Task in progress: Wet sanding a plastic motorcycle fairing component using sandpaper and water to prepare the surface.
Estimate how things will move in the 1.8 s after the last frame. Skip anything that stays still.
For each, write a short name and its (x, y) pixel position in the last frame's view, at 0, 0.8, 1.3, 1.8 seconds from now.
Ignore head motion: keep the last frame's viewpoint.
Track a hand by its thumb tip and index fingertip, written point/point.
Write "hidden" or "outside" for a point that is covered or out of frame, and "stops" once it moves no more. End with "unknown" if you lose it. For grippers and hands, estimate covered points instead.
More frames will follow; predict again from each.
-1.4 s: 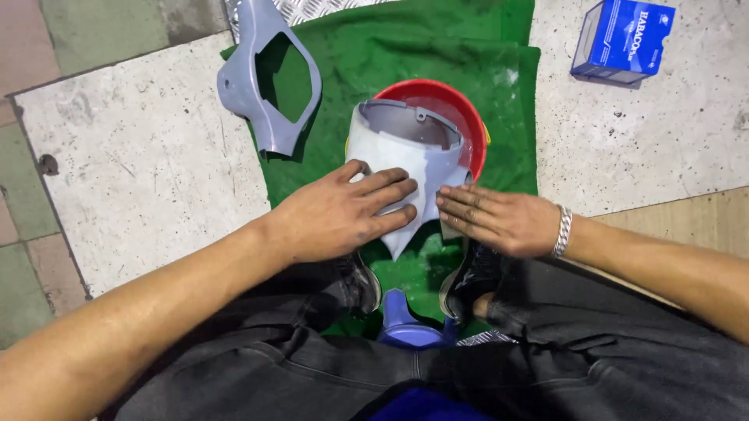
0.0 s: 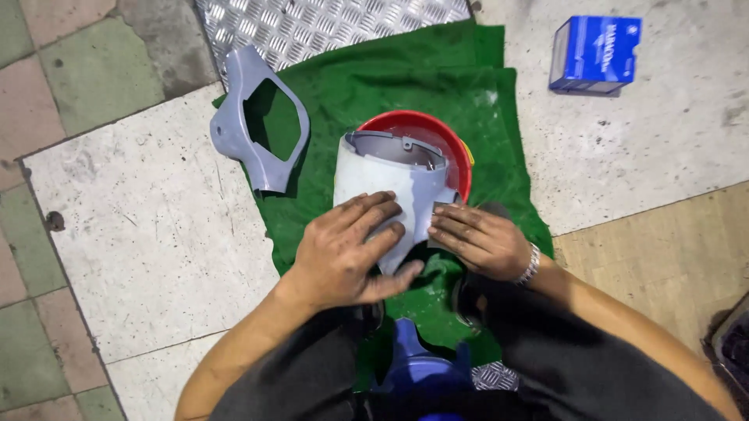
gray sandpaper piece: (441, 223) (452, 224) (456, 213) (455, 205)
left hand: (419, 258)/(401, 231) (434, 276)/(415, 244) (433, 265)/(414, 244) (430, 258)/(415, 234)
right hand: (447, 241)/(431, 228) (448, 265)/(438, 246) (463, 271)/(443, 242) (452, 244)/(446, 223)

